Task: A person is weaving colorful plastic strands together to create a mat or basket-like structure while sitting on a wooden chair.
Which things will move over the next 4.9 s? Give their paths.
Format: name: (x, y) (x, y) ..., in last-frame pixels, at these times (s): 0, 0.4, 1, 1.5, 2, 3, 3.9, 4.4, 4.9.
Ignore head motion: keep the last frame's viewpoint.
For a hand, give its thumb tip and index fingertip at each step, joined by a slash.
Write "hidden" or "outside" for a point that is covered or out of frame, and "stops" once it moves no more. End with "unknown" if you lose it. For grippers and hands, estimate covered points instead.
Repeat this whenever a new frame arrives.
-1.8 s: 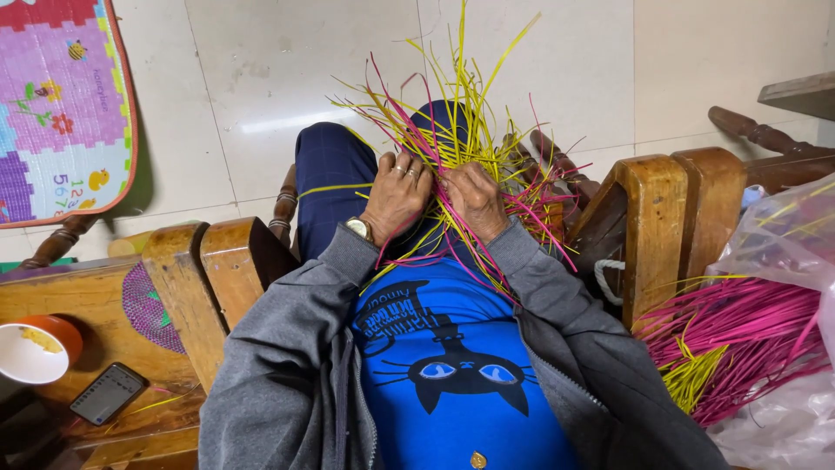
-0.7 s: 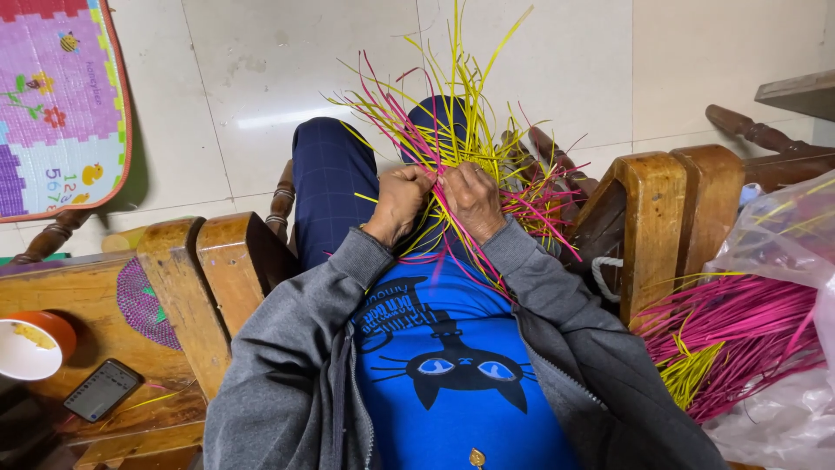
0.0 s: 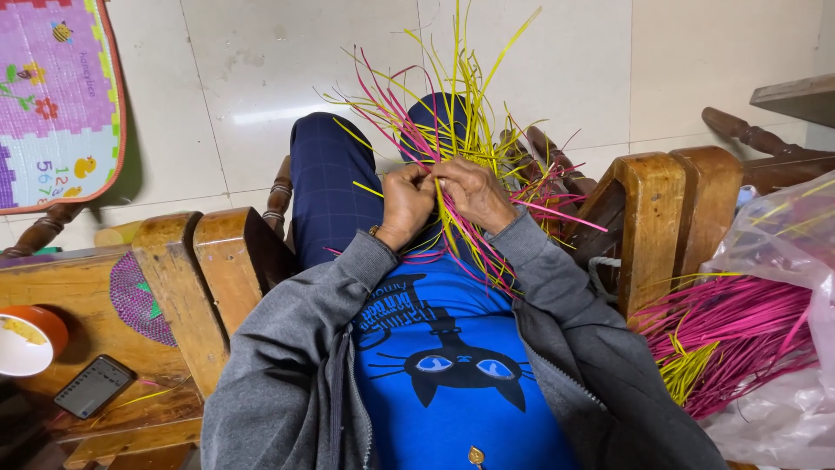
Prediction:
right hand: (441, 176)/(426, 167) (449, 182)/(437, 175) (425, 159)/(424, 163) (449, 180)/(447, 177) (443, 188)/(441, 189) (443, 186)/(430, 174) (434, 181)/(424, 183) (419, 147)/(418, 147) (446, 202)/(447, 193)

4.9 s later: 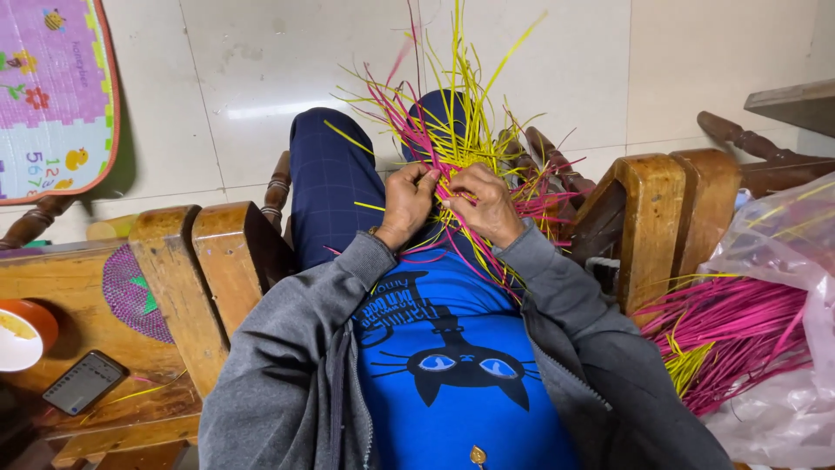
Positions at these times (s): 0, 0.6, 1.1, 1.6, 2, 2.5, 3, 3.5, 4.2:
yellow and pink woven piece: (466, 174) (464, 166) (457, 170) (468, 179) (470, 174) (476, 177) (478, 176) (474, 173) (437, 167)
left hand: (436, 171)/(436, 176) (432, 163)/(434, 163) (381, 126)/(386, 140) (434, 169)/(431, 177) (441, 167)/(429, 181) (438, 165)/(418, 189) (435, 161)/(418, 161) (447, 172)/(420, 160) (402, 177)/(355, 150)
right hand: (446, 199)/(448, 190) (439, 195)/(443, 191) (437, 195)/(443, 191) (491, 228)/(482, 212) (683, 312)/(676, 299) (762, 334)/(748, 317) (743, 308)/(734, 321) (808, 323)/(821, 323) (543, 208)/(539, 204)

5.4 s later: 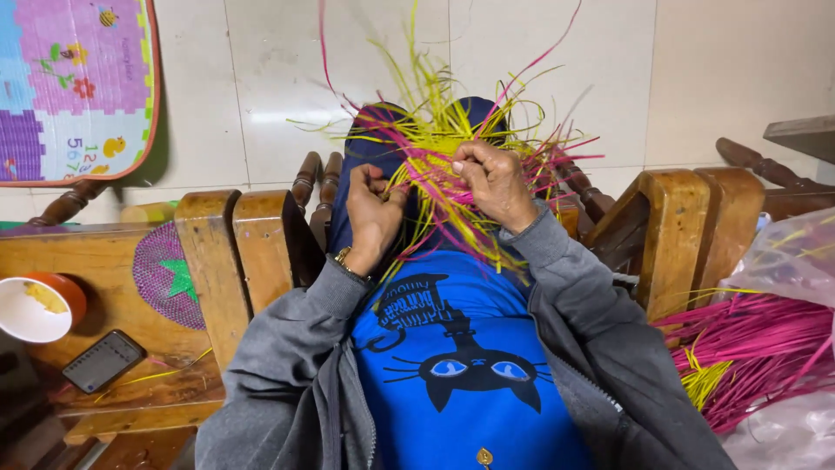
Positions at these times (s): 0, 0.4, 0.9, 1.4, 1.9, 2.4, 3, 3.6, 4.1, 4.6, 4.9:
yellow and pink woven piece: (440, 167) (443, 160) (461, 153) (460, 158) (460, 164) (456, 162) (452, 159) stops
single pink plastic strand: (491, 116) (481, 121) (470, 165) (487, 165) (507, 163) (458, 199) (512, 135) (386, 26) (406, 95) (484, 118) (481, 117)
left hand: (400, 188)/(379, 175) (433, 184)/(437, 184) (446, 201)/(456, 203) (432, 218)/(446, 223) (426, 222)/(436, 233) (434, 216)/(450, 216) (383, 228)/(396, 229) (446, 108)/(450, 105) (333, 109)/(333, 99) (385, 167)/(378, 166) (395, 164)/(395, 161)
right hand: (455, 159)/(455, 161) (456, 164)/(455, 167) (460, 185)/(446, 187) (535, 82)/(528, 80) (602, 64)/(582, 84) (475, 177)/(477, 183) (646, 48)/(638, 50) (467, 123)/(466, 124) (490, 131)/(487, 135) (611, 72)/(601, 81) (619, 58)/(617, 64)

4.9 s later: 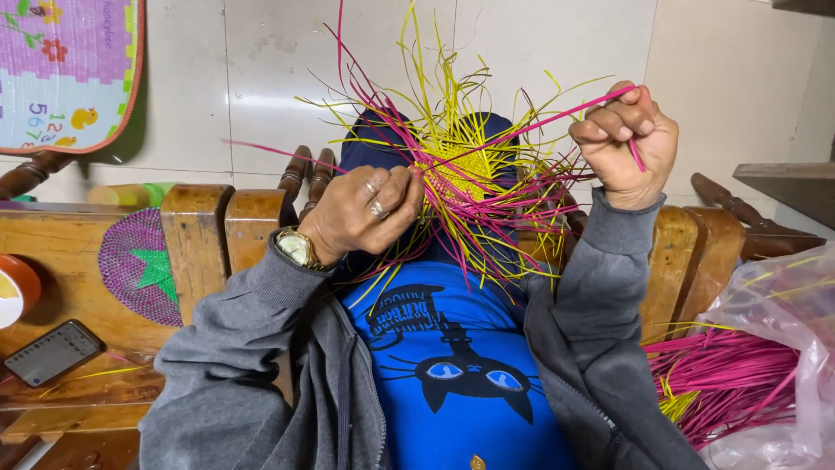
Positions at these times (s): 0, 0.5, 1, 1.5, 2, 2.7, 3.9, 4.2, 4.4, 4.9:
yellow and pink woven piece: (459, 174) (457, 173) (460, 174) (472, 176) (482, 185) (485, 187) (486, 188) (482, 182) stops
left hand: (417, 177)/(418, 175) (410, 165)/(406, 165) (435, 171)/(432, 169) (456, 178)/(455, 174) (453, 182)/(460, 182) (453, 175)/(454, 186) (449, 166)/(451, 177) (446, 169)/(451, 178) (442, 161)/(446, 167) (452, 154)/(460, 152)
right hand: (637, 94)/(635, 100) (516, 124)/(504, 127) (469, 183)/(477, 178) (472, 177)/(473, 154) (469, 170)/(455, 169) (467, 197)/(472, 203) (561, 157)/(581, 135) (470, 174)/(461, 166) (470, 174)/(464, 170) (472, 172)/(468, 171)

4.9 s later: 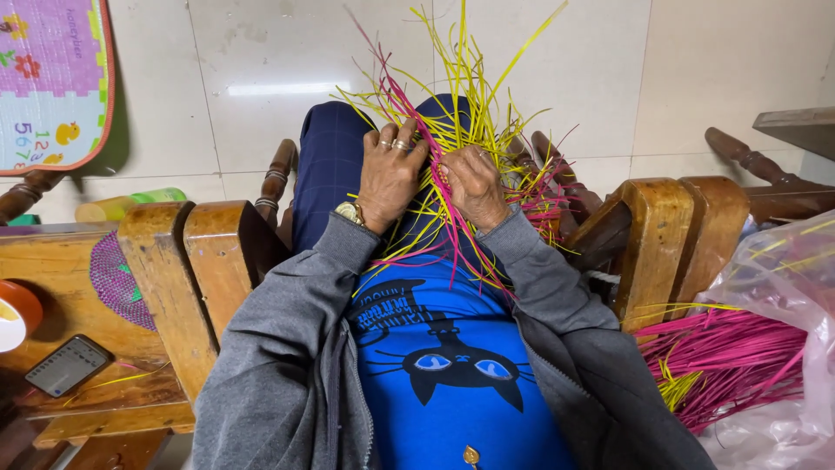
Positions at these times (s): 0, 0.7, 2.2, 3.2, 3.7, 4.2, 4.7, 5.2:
left hand: (420, 148)/(428, 144) (422, 169)/(426, 168) (433, 173)/(430, 167) (426, 169)/(435, 167) (426, 172)/(430, 174) (428, 173)/(434, 185) (435, 174)/(438, 187) (438, 173)/(442, 182)
right hand: (445, 164)/(441, 163) (446, 166)/(443, 166) (440, 170)/(435, 167) (442, 163)/(444, 154) (435, 159)/(434, 140) (436, 209)/(444, 196) (437, 213)/(444, 194) (454, 173)/(448, 164)

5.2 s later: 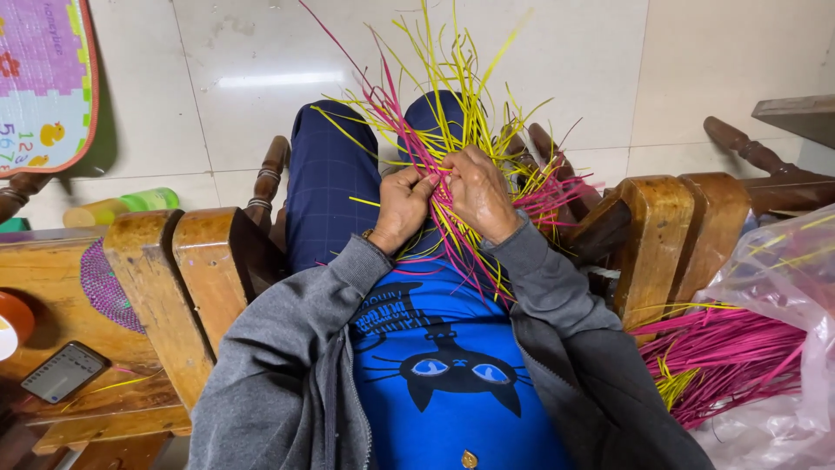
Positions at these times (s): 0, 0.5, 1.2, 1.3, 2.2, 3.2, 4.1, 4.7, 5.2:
yellow and pink woven piece: (467, 178) (479, 184) (462, 173) (462, 174) (462, 173) (451, 171) (355, 159) (368, 175) (373, 181)
left hand: (435, 176)/(439, 184) (433, 176)/(434, 183) (439, 165)/(402, 172) (446, 170)/(415, 167) (431, 191)/(423, 187) (419, 163)/(420, 169) (322, 173)/(330, 181) (355, 193)/(355, 190) (357, 194)/(365, 192)
right hand: (451, 176)/(445, 167) (371, 240)/(369, 243) (432, 198)/(454, 161) (439, 194)/(452, 164) (436, 191)/(453, 158) (426, 196)/(448, 161) (360, 223)/(362, 129) (353, 193)/(352, 175) (365, 221)/(362, 226)

